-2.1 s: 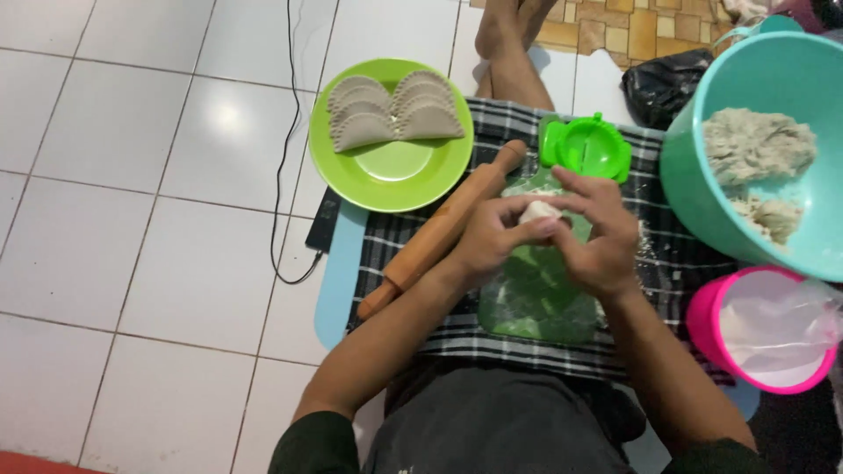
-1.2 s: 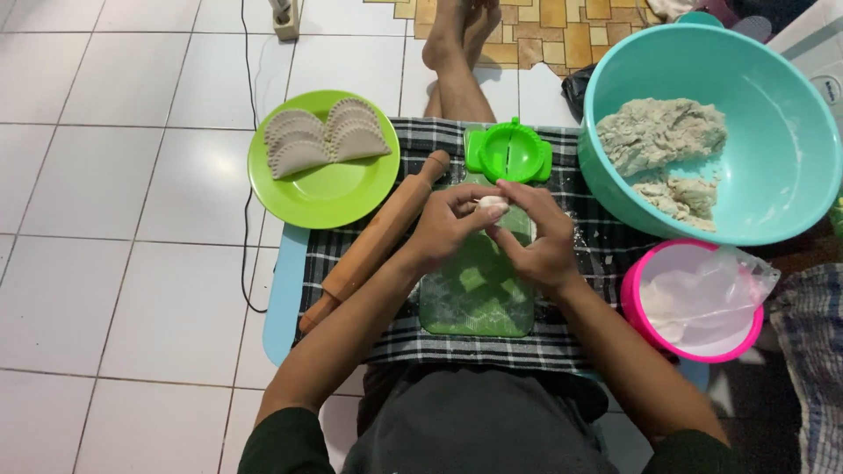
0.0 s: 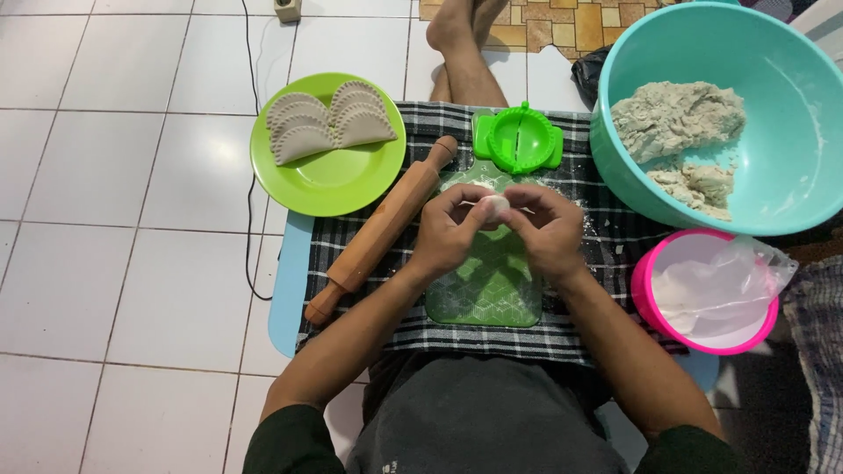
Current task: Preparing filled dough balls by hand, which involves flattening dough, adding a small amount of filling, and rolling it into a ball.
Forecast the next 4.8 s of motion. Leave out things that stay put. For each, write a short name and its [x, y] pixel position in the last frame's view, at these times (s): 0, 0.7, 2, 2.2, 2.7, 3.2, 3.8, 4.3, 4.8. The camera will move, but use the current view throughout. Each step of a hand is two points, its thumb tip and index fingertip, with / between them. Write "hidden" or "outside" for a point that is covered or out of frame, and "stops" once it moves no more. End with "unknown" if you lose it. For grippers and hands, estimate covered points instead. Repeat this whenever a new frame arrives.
small white dough piece: [495, 208] [497, 218] [501, 212] [500, 224] [506, 210] [503, 215] [498, 225] [503, 226] [508, 217]
left hand: [493, 197]/[497, 192] [517, 224]/[510, 208] [499, 206]/[500, 205] [497, 213]/[497, 219] [496, 214]/[488, 229] [497, 206]/[490, 224] [509, 236]/[483, 248] [503, 235]/[480, 245] [512, 232]/[482, 248]
right hand: [496, 210]/[505, 189] [492, 224]/[494, 198] [498, 218]/[504, 223] [499, 225]/[501, 240] [503, 212]/[506, 229] [502, 224]/[501, 231] [518, 223]/[518, 255] [516, 226]/[525, 260] [518, 215]/[519, 250]

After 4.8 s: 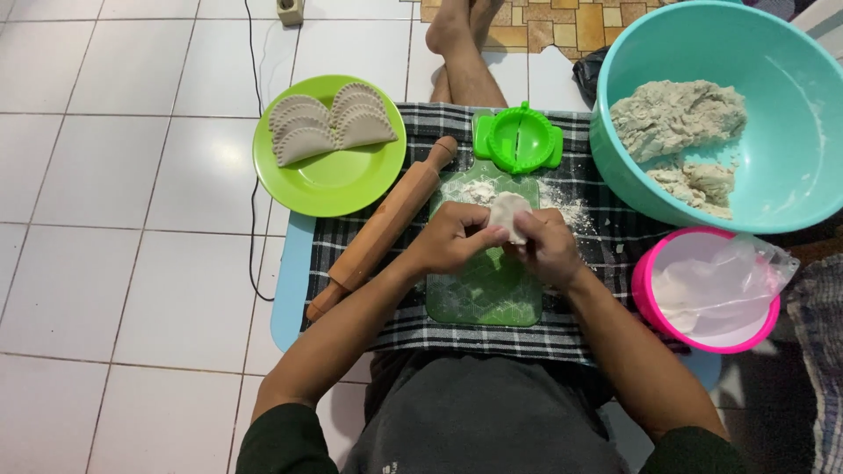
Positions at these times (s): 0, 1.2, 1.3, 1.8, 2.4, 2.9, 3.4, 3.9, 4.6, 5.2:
small white dough piece: [508, 216] [491, 230] [492, 233] [488, 240] [481, 207] [489, 223] [491, 213] [502, 210] [502, 204] [474, 228]
left hand: [512, 231]/[482, 247] [490, 215]/[487, 229] [493, 216]/[494, 220] [485, 210]/[489, 219] [482, 204]/[478, 195] [481, 199]/[485, 205] [489, 217]/[483, 193] [491, 221]/[490, 203] [487, 216]/[491, 208] [495, 225]/[499, 219]
right hand: [518, 214]/[520, 249] [488, 230]/[496, 249] [495, 228]/[504, 250] [492, 225]/[489, 231] [487, 237]/[490, 220] [499, 220]/[503, 206] [502, 214]/[501, 200] [502, 214]/[509, 197] [486, 219]/[504, 194] [465, 242]/[480, 213]

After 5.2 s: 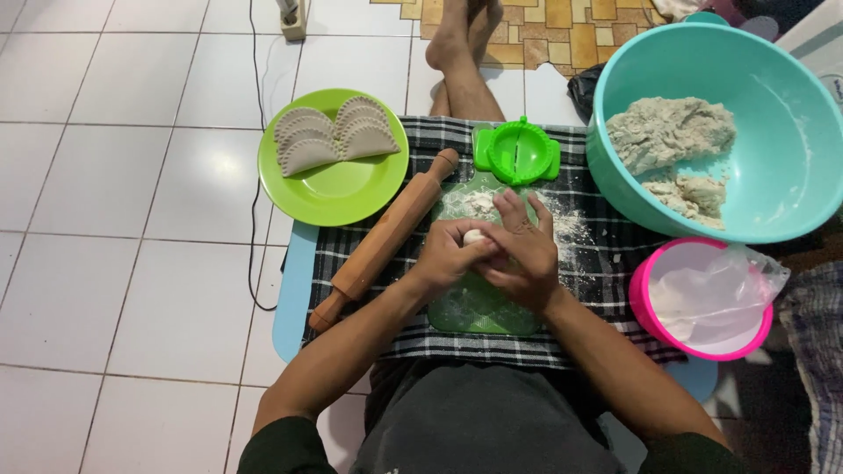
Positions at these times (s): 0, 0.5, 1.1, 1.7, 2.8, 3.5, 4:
small white dough piece: [474, 238] [457, 240] [489, 228] [503, 230] [499, 229] [496, 252] [500, 233]
left hand: [494, 235]/[498, 229] [464, 206]/[474, 241] [484, 180]/[503, 206] [501, 225]/[500, 227] [494, 223]/[495, 222] [494, 232]/[495, 243] [494, 234]/[485, 245]
right hand: [466, 252]/[480, 223] [458, 271]/[462, 238] [484, 246]/[496, 226] [500, 238]/[507, 254] [505, 230]/[510, 249] [494, 253]/[505, 274] [498, 237]/[504, 258]

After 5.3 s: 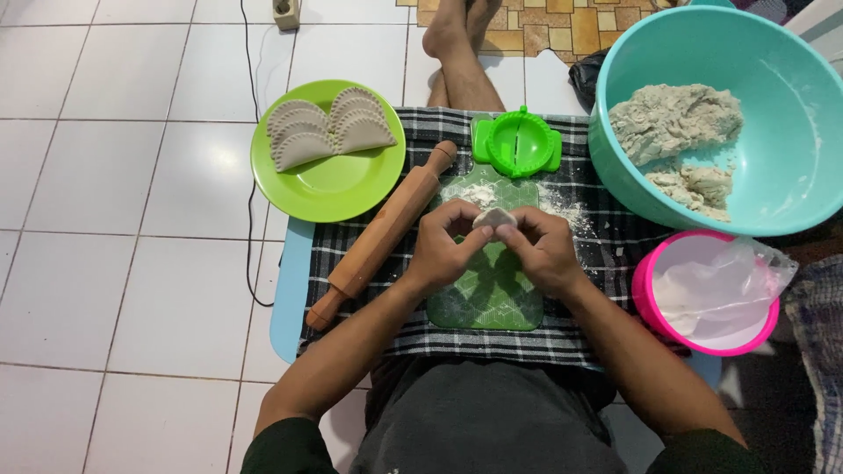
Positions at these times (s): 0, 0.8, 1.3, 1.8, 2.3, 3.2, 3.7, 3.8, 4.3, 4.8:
small white dough piece: [494, 222] [496, 231] [504, 228] [494, 228] [495, 225] [501, 216] [505, 217] [502, 225] [486, 240] [474, 244]
left hand: [491, 221]/[487, 221] [496, 221]/[496, 214] [495, 224]/[493, 232] [489, 213]/[488, 226] [496, 225]/[486, 205] [496, 223]/[489, 207] [497, 220]/[496, 215] [509, 232]/[507, 198] [504, 238]/[508, 233] [480, 203]/[485, 242]
right hand: [495, 227]/[492, 236] [496, 233]/[505, 250] [503, 219]/[504, 220] [501, 229]/[500, 222] [511, 227]/[500, 207] [506, 219]/[509, 203] [502, 229]/[507, 204] [500, 233]/[500, 209] [475, 255]/[489, 221] [456, 267]/[464, 239]

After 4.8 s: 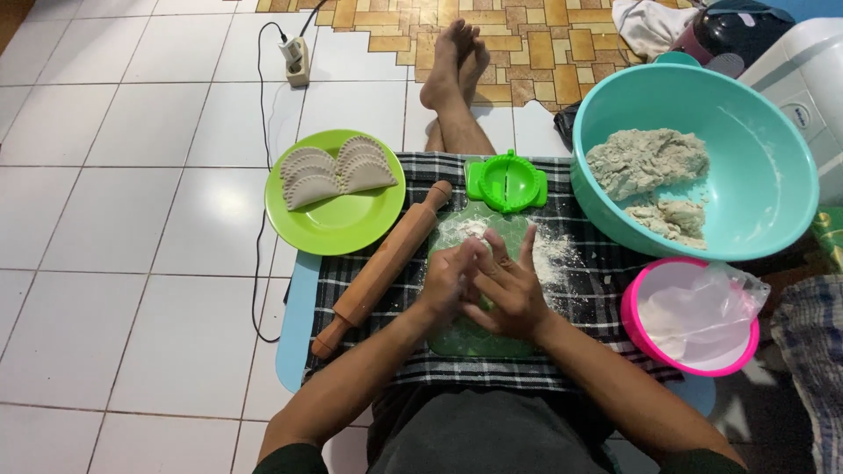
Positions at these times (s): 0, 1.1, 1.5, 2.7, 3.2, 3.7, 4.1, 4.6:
small white dough piece: [469, 274] [474, 259] [474, 262] [501, 254] [495, 256] [477, 255] [464, 285] [455, 275]
left hand: [473, 236]/[479, 272] [480, 251]/[488, 225] [496, 261]/[499, 245] [498, 263]/[496, 252] [501, 266]/[499, 241] [489, 256]/[493, 249] [476, 254]/[494, 277] [461, 241]/[467, 272]
right hand: [452, 296]/[459, 269] [470, 279]/[488, 238] [474, 278]/[479, 252] [498, 252]/[502, 243] [498, 256]/[502, 243] [480, 272]/[497, 242] [464, 282]/[468, 275] [476, 290]/[480, 263]

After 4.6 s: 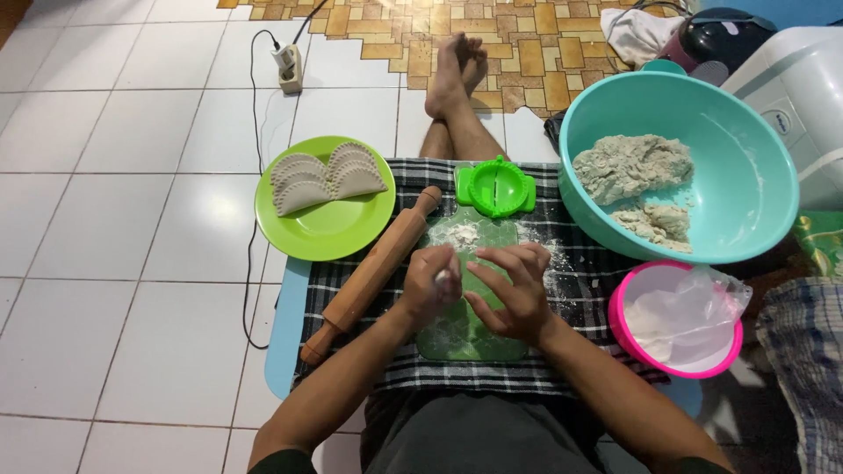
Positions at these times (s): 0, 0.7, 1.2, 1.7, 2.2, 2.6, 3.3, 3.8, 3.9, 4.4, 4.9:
small white dough piece: [444, 278] [454, 280] [467, 260] [482, 250] [476, 257] [482, 246] [474, 261] [479, 252] [482, 256] [476, 265] [471, 266]
left hand: [450, 243]/[456, 275] [454, 238]/[471, 253] [479, 259]/[472, 235] [477, 258]/[474, 239] [483, 256]/[480, 247] [484, 253]/[483, 242] [476, 253]/[476, 261] [475, 249]/[476, 252] [474, 251]/[475, 246] [472, 252]/[473, 263] [471, 252]/[473, 256]
right hand: [464, 293]/[468, 265] [449, 296]/[459, 261] [467, 277]/[482, 237] [488, 259]/[488, 243] [481, 263]/[481, 246] [488, 254]/[484, 240] [474, 268]/[478, 274] [481, 256]/[479, 267] [481, 258]/[482, 268] [477, 264]/[477, 273] [476, 260]/[470, 255]

